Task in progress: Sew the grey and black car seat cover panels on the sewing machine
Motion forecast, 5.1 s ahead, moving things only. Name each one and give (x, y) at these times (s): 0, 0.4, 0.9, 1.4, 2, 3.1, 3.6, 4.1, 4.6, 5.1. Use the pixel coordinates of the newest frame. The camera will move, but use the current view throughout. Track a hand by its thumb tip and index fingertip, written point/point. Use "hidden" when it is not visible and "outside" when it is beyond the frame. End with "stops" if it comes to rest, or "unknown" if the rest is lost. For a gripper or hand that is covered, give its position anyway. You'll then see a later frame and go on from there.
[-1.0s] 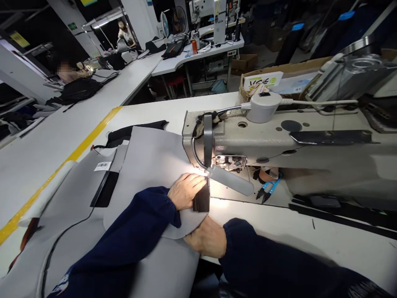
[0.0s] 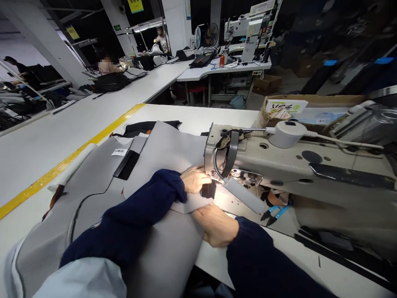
grey and black car seat cover: (140, 182) (142, 172) (144, 181) (143, 180) (145, 179) (137, 223) (118, 278) (143, 208) (144, 183) (144, 179)
left hand: (204, 184)/(209, 185) (210, 201)/(210, 190) (198, 208)/(211, 198) (201, 201)/(206, 197) (208, 189)/(209, 189) (115, 255)/(112, 249) (155, 265)/(169, 251) (180, 262)/(181, 249) (192, 226)/(197, 226) (186, 203)/(193, 196)
right hand: (203, 232)/(190, 214) (184, 213)/(180, 203) (205, 231)/(202, 230) (209, 220)/(207, 223) (214, 197)/(211, 197) (218, 207)/(212, 204) unknown

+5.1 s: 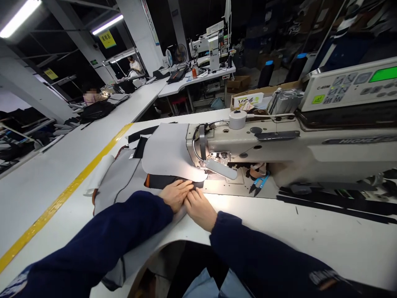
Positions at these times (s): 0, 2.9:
left hand: (186, 197)/(191, 190) (199, 181)/(201, 180)
right hand: (188, 204)/(187, 200) (203, 206)/(199, 195)

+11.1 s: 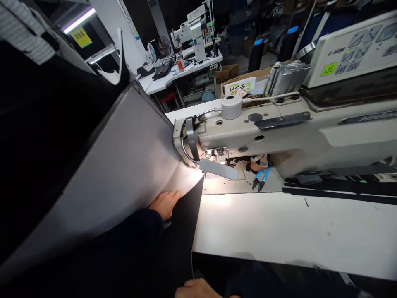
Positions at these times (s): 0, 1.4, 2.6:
grey and black car seat cover: (93, 166) (78, 176) (99, 155)
left hand: (171, 199)/(178, 196) (189, 221)/(200, 207) (197, 188)/(206, 185)
right hand: (173, 297)/outside (195, 297)/(205, 288) (199, 222)/(199, 223)

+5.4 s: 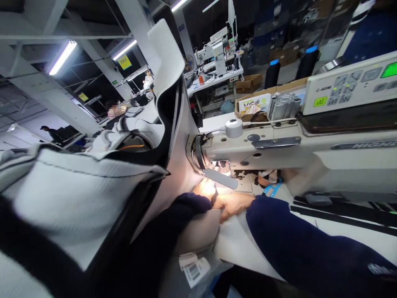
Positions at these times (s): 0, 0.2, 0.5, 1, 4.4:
grey and black car seat cover: hidden (114, 183) (112, 189) (120, 178) (137, 172)

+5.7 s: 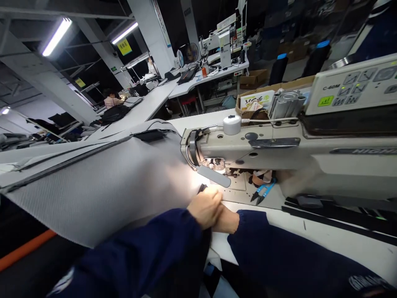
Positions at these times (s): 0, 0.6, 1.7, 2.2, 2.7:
grey and black car seat cover: (109, 195) (112, 197) (114, 197) (114, 203) (117, 205)
left hand: (216, 205)/(214, 203) (202, 190)/(205, 186) unknown
right hand: (204, 216)/(206, 214) (204, 205)/(200, 203) (208, 199)/(207, 200) (211, 197)/(204, 196) unknown

